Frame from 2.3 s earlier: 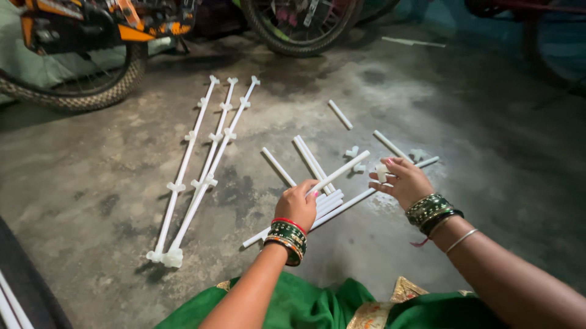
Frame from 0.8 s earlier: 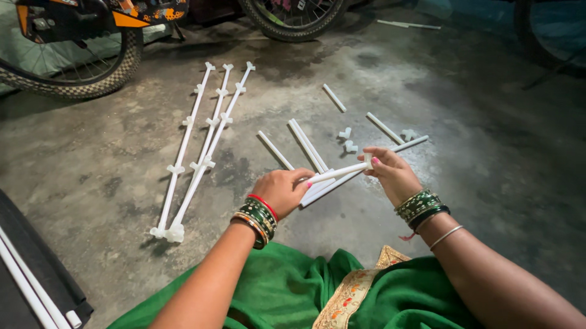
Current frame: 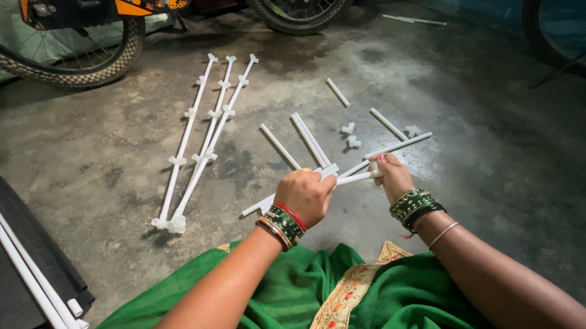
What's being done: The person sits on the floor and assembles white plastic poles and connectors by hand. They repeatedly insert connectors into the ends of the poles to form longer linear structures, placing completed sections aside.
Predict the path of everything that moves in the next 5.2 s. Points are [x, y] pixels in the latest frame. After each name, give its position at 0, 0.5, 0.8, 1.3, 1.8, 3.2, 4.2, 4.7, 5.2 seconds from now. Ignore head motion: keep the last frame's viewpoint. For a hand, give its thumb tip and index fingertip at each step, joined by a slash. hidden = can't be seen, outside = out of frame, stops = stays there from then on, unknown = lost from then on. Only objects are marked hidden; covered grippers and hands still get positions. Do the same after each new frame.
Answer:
white plastic pole with end connector: [331, 182] [325, 182] [317, 185] [313, 183] [313, 185] [301, 175] [271, 188] [270, 192] [275, 197]
white plastic connector: [375, 171] [367, 167] [357, 169] [355, 170] [357, 178] [330, 150] [305, 156] [303, 165] [309, 171]
white plastic pole: [388, 124] [388, 124] [388, 124] [388, 124] [388, 124] [378, 123] [365, 155] [360, 157] [366, 159]
left hand: [332, 189]/[328, 186] [314, 189]/[306, 184] [321, 188]/[319, 182] [319, 184]/[310, 185] [319, 188]/[312, 187] [318, 166]/[317, 160] [289, 176]/[288, 168] [286, 185]/[287, 176] [293, 188]/[296, 180]
right hand: [380, 159]/[370, 161] [372, 158]/[360, 152] [363, 163]/[350, 153] [357, 172]/[350, 157] [355, 171]/[345, 167] [386, 141]/[391, 144] [399, 153]/[395, 149] [394, 155]/[389, 153] [398, 150]/[395, 150]

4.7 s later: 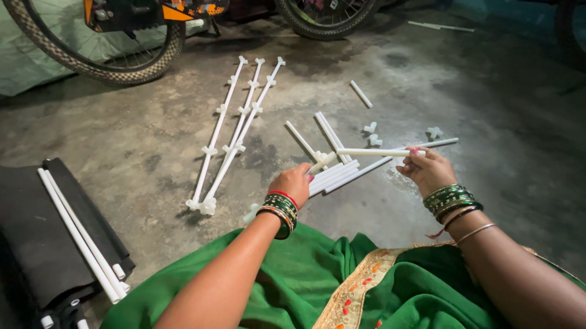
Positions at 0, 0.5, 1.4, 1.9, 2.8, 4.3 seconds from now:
white plastic pole with end connector: [293, 183] [298, 187] [295, 190] [287, 195] [282, 190] [294, 193]
white plastic connector: [325, 159] [331, 164] [335, 177] [329, 181] [332, 185] [341, 185]
white plastic pole: [380, 153] [385, 154] [385, 164] [378, 168] [384, 186] [390, 180]
left hand: [308, 176]/[310, 169] [315, 179]/[318, 172] [318, 187]/[319, 181] [320, 188]/[320, 184] [331, 191]/[317, 190] [344, 196]/[326, 157]
right hand: [413, 152]/[408, 150] [417, 147]/[414, 147] [414, 149]/[410, 151] [407, 154]/[400, 157] [361, 189]/[364, 186] [357, 190]/[357, 182]

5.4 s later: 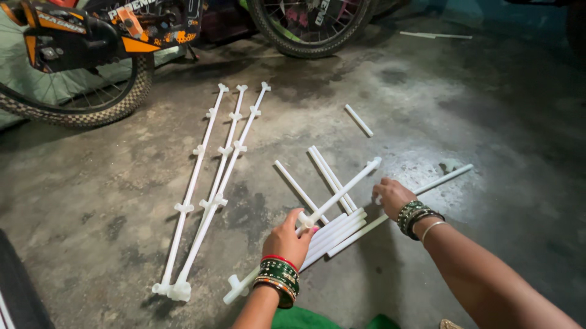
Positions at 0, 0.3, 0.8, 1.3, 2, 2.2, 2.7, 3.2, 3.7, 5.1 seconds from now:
white plastic pole with end connector: [272, 253] [278, 248] [282, 258] [288, 265] [285, 259] [285, 260] [273, 263] [263, 260] stops
white plastic connector: [307, 220] [317, 214] [338, 231] [340, 237] [336, 232] [335, 234] [329, 239] [327, 243] [333, 250] [326, 251]
white plastic pole: [346, 189] [359, 182] [403, 207] [404, 218] [396, 212] [396, 215] [393, 221] [389, 228] [394, 239] [387, 244]
white plastic connector: [396, 188] [398, 185] [461, 196] [461, 198] [452, 198] [450, 199] [451, 206] [443, 216] [445, 222] [437, 226]
left hand: [315, 228]/[301, 211] [326, 223]/[312, 196] [349, 245]/[341, 208] [351, 253]/[339, 217] [346, 245]/[333, 211] [344, 248]/[333, 216] [332, 251]/[341, 221] [314, 253]/[333, 235] [322, 258]/[338, 243] [333, 260]/[328, 244]
right hand: [383, 201]/[376, 197] [402, 178]/[398, 173] [471, 193]/[462, 179] [466, 195]/[461, 182] [457, 196]/[455, 186] [455, 197]/[453, 186] [453, 198]/[442, 191] [449, 204]/[436, 203] [449, 206]/[437, 212] [438, 210]/[431, 216]

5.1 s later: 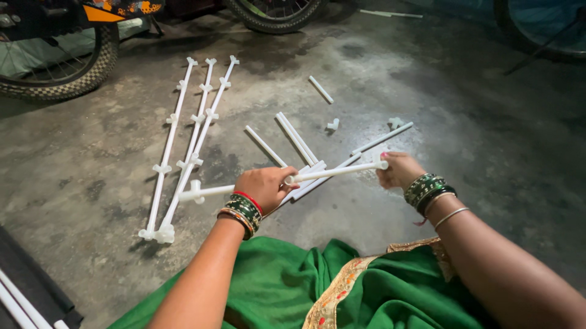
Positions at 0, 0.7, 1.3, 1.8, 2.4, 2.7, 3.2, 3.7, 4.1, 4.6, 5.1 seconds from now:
white plastic pole with end connector: [240, 187] [243, 195] [250, 195] [253, 171] [235, 178] [231, 188] [242, 180] [237, 146] [235, 108] [238, 140] [250, 168]
white plastic connector: [291, 180] [287, 181] [296, 183] [296, 164] [259, 154] [250, 163] [264, 155] [262, 126] [262, 76] [263, 111] [273, 137]
white plastic pole: [339, 171] [332, 171] [335, 171] [340, 158] [284, 134] [272, 143] [288, 135] [290, 110] [294, 47] [289, 88] [308, 106]
white plastic connector: [382, 164] [370, 158] [374, 157] [382, 148] [310, 111] [294, 121] [313, 112] [317, 91] [322, 14] [316, 62] [341, 73]
white plastic pole: [320, 90] [320, 90] [320, 90] [320, 90] [320, 90] [320, 90] [320, 90] [320, 90] [340, 73] [356, 108] [400, 110]
left hand: [297, 186]/[293, 176] [297, 189]/[290, 177] [300, 192]/[301, 166] [253, 177]/[254, 172] [231, 185]/[232, 177] [228, 196]/[229, 188] [242, 186]/[239, 180] [236, 150]/[237, 145] [238, 110]/[238, 105] [240, 142]/[237, 136] [255, 171]/[249, 169]
right hand: [383, 153]/[379, 159] [375, 152]/[381, 166] [376, 148]/[378, 157] [386, 140]/[386, 146] [368, 148]/[374, 138] [362, 151]/[367, 136] [359, 150]/[365, 136] [349, 125]/[355, 110] [343, 95]/[345, 95] [378, 99]/[389, 97] [436, 96]/[430, 104]

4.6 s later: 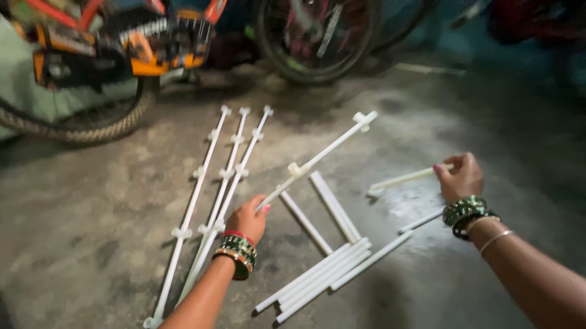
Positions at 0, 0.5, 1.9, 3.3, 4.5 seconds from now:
white plastic pole with end connector: [266, 202] [278, 246] [282, 268] [194, 321] [194, 318]
white plastic connector: [297, 171] [309, 210] [327, 238] [266, 276] [273, 288]
white plastic pole: [331, 146] [355, 177] [390, 215] [323, 246] [336, 271]
white plastic connector: [364, 121] [402, 142] [465, 182] [373, 221] [395, 253]
white plastic pole: [410, 176] [474, 191] [501, 222] [451, 220] [481, 223]
left hand: [268, 206]/[264, 197] [283, 253]/[276, 246] [283, 277]/[291, 265] [280, 277]/[285, 265] [295, 290]/[301, 275]
right hand: [437, 166]/[450, 164] [522, 176]/[511, 183] [497, 194]/[499, 186] [495, 196]/[477, 193] [519, 186]/[512, 194]

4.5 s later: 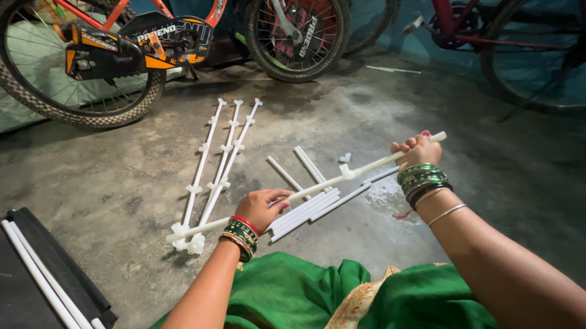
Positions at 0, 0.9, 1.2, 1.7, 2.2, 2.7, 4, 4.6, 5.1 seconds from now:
white plastic pole with end connector: [223, 222] [224, 221] [227, 224] [216, 231] [168, 241] [180, 251] [168, 238] [150, 225] [164, 232]
white plastic connector: [273, 203] [277, 204] [262, 209] [237, 217] [212, 225] [213, 237] [206, 224] [198, 216] [204, 223]
white plastic pole: [313, 189] [320, 192] [323, 191] [302, 192] [260, 203] [258, 218] [252, 210] [248, 208] [251, 214]
white plastic connector: [349, 173] [358, 177] [362, 174] [337, 173] [303, 183] [300, 200] [294, 190] [299, 194] [298, 199]
white plastic pole: [400, 154] [407, 160] [411, 157] [382, 151] [344, 169] [348, 187] [342, 182] [343, 191] [344, 192]
left hand: [287, 203]/[291, 194] [293, 206]/[298, 197] [295, 205]/[302, 197] [281, 207]/[285, 198] [279, 199]/[287, 188] [301, 209]/[294, 207] [298, 197]/[284, 198] [302, 202]/[289, 202] [301, 204]/[287, 206]
right hand: [424, 133]/[420, 138] [437, 139]/[429, 145] [440, 136]/[437, 140] [367, 155]/[361, 156] [339, 177]/[346, 177] [338, 194]/[337, 186] [331, 190]/[327, 181] [334, 194]/[333, 192] [329, 200]/[330, 195]

